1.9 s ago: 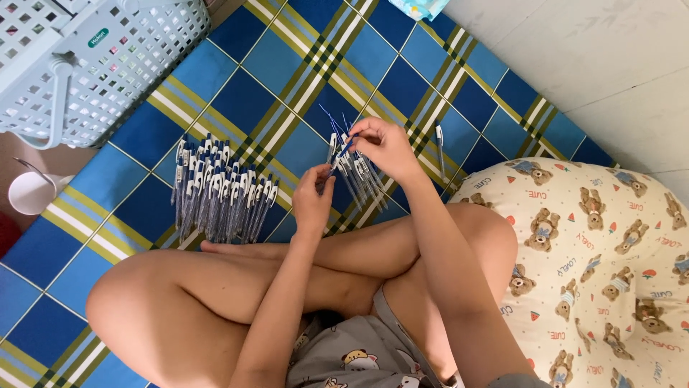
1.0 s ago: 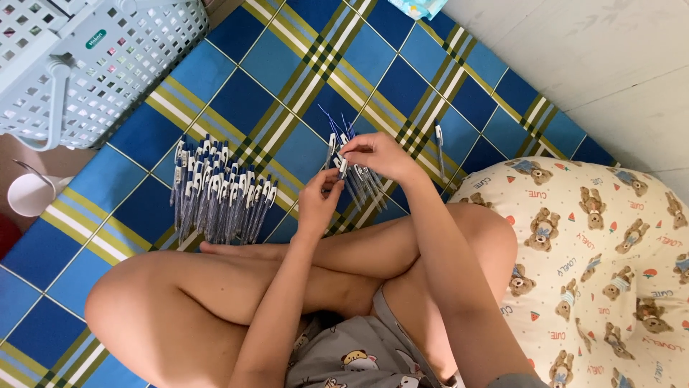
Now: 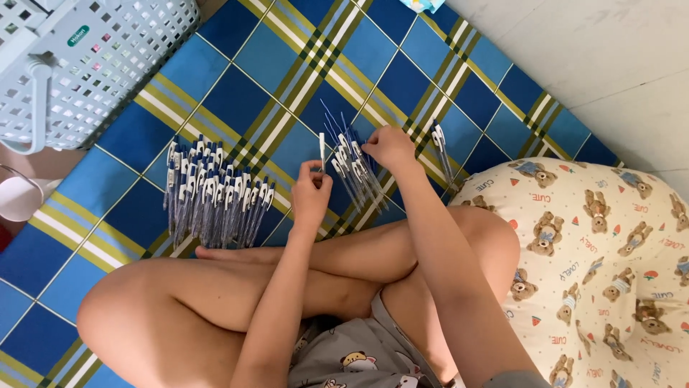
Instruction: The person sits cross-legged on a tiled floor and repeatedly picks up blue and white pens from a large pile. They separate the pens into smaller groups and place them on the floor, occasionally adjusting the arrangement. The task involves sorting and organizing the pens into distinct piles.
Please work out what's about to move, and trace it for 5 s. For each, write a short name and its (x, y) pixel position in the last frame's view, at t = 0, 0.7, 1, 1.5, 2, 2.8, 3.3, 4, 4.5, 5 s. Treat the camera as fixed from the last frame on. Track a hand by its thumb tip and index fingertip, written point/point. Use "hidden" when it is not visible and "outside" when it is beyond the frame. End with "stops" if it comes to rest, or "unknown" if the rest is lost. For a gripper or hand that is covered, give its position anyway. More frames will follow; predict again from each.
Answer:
clear pen with white clip: (322, 156) (329, 165) (331, 167) (329, 165) (329, 165) (331, 167) (332, 168) (376, 128) (407, 135) (407, 135)
clear pen with white clip: hidden hidden hidden hidden hidden hidden hidden (344, 173) (330, 177) (334, 174)
thin blue pen refill: (364, 145) (360, 125) (358, 128) hidden hidden hidden hidden hidden hidden hidden
left hand: (324, 177)/(321, 164) (322, 172)/(327, 164) (325, 173)/(329, 166) (322, 172)/(327, 164) (323, 172)/(329, 165) (324, 172)/(330, 165) (331, 175)/(327, 164) (349, 181)/(349, 168) (342, 186)/(335, 180) (334, 183)/(331, 171)
right hand: (366, 147)/(368, 149) (378, 105)/(369, 110) (379, 102)/(368, 107) (352, 122)/(351, 119) (372, 130)/(372, 129) (340, 139)/(342, 138) (332, 149)/(334, 141) (370, 130)/(370, 119) (350, 136)/(353, 136) (356, 124)/(354, 128)

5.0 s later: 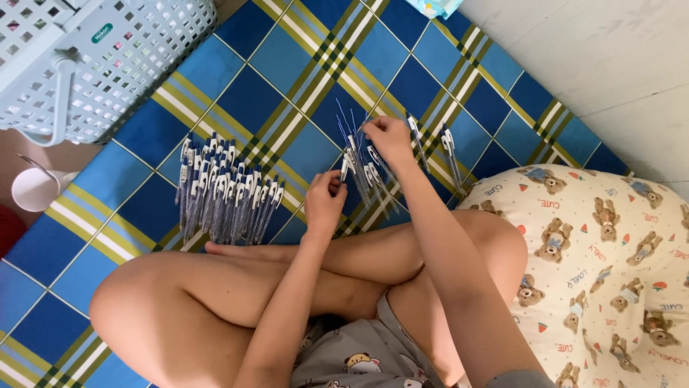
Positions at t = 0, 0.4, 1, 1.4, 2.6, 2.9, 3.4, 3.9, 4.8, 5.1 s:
right hand: (366, 127)/(364, 130) (361, 124)/(359, 126) (358, 125)/(357, 125) (391, 152)/(395, 155) (368, 137)/(358, 135) (363, 137)/(361, 135) (362, 136)/(357, 131) (356, 146)/(358, 148) (380, 133)/(377, 128) (356, 146)/(357, 146)

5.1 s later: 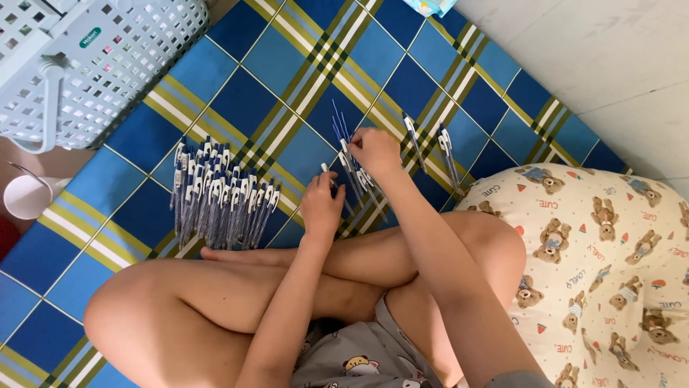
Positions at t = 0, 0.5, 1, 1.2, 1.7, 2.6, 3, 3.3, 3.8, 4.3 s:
left hand: (340, 184)/(333, 175) (335, 182)/(331, 167) (332, 182)/(329, 165) (331, 182)/(328, 164) (330, 180)/(328, 161) (334, 181)/(333, 166) (335, 182)/(335, 166) (335, 181)/(335, 165) (339, 183)/(339, 168) (334, 169)/(329, 163)
right hand: (351, 146)/(352, 146) (347, 140)/(349, 136) (346, 142)/(357, 108) (344, 146)/(358, 97) (362, 125)/(359, 115) (365, 150)/(365, 133) (351, 143)/(346, 128) (347, 141)/(345, 129) (338, 154)/(352, 163) (352, 136)/(347, 126)

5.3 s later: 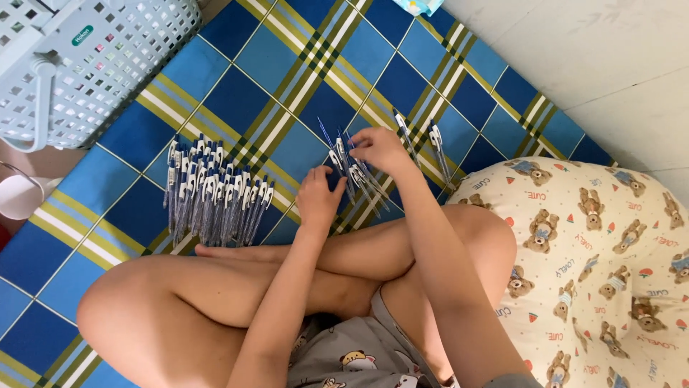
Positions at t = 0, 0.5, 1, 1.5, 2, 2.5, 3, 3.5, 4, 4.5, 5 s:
clear pen with white clip: (338, 168) (332, 172) (334, 172) (335, 171) (330, 165) (331, 166) (333, 168) (333, 169) (332, 169) (335, 172) (393, 164)
thin blue pen refill: (351, 145) (361, 136) (354, 129) (353, 126) hidden hidden hidden hidden hidden hidden hidden
left hand: (343, 176)/(329, 171) (329, 185)/(325, 178) (327, 184)/(325, 177) (328, 183)/(326, 176) (327, 175)/(325, 166) (328, 175)/(326, 171) (330, 177)/(327, 173) (332, 178)/(327, 174) (331, 177)/(326, 173) (339, 178)/(331, 174) (349, 185)/(349, 181)
right hand: (349, 154)/(350, 141) (361, 128)/(362, 108) (360, 120)/(362, 101) (352, 125)/(356, 106) (346, 130)/(346, 125) (353, 163)/(360, 161) (362, 153)/(365, 151) (350, 138)/(344, 128) (345, 143)/(340, 143) (328, 158)/(337, 156) (384, 128)/(397, 110)

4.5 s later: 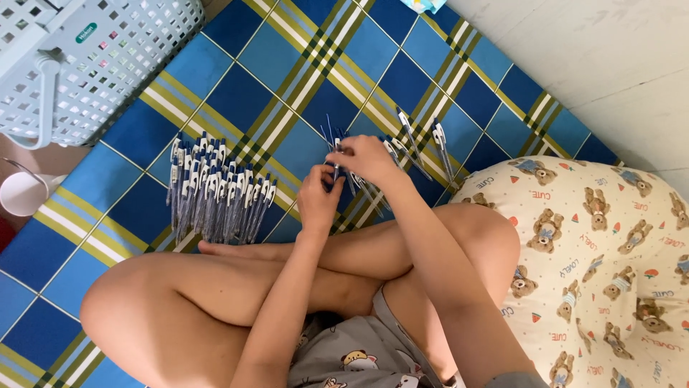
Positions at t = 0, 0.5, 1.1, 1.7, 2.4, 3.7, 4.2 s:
clear pen with white clip: (336, 170) (394, 162) (401, 165) hidden hidden hidden hidden
clear pen with white clip: hidden (365, 189) (355, 184) (349, 179) (340, 167) (339, 168) (346, 170)
thin blue pen refill: hidden hidden (345, 146) (354, 129) (344, 141) hidden hidden
left hand: (340, 177)/(331, 173) (350, 184)/(350, 180) (370, 187)/(350, 196) (347, 189)/(343, 192) (338, 178)/(336, 172) (339, 177)/(335, 165) (347, 178)/(342, 167)
right hand: (328, 157)/(338, 155) (385, 126)/(398, 108) (346, 163)/(352, 170) (354, 141)/(357, 144) (348, 150)/(346, 147) (348, 142)/(344, 136) (342, 154)/(339, 148)

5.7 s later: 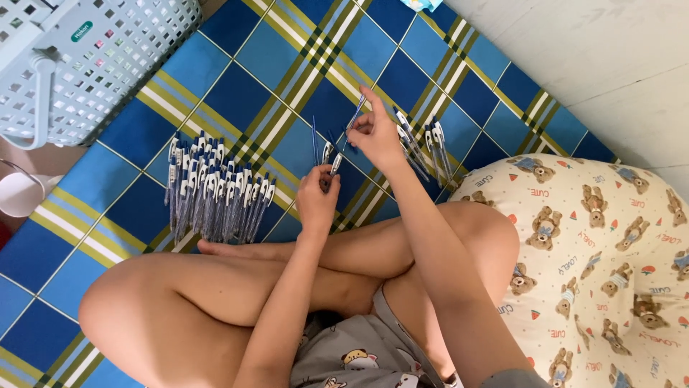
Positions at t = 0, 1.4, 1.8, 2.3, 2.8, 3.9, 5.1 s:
clear pen with white clip: (334, 169) (304, 164) (314, 161) (321, 161) (321, 160) (385, 117) (435, 169)
left hand: (335, 175)/(331, 169) (314, 166)/(306, 168) (311, 162)/(311, 154) (323, 166)/(322, 155) (323, 166)/(322, 155) (327, 167)/(315, 146) (310, 168)/(303, 157)
right hand: (351, 133)/(361, 88) (340, 130)/(336, 127) (352, 146)/(353, 134) (346, 131)/(341, 119) (339, 135)/(333, 127) (354, 118)/(352, 121) (395, 148)/(395, 139)

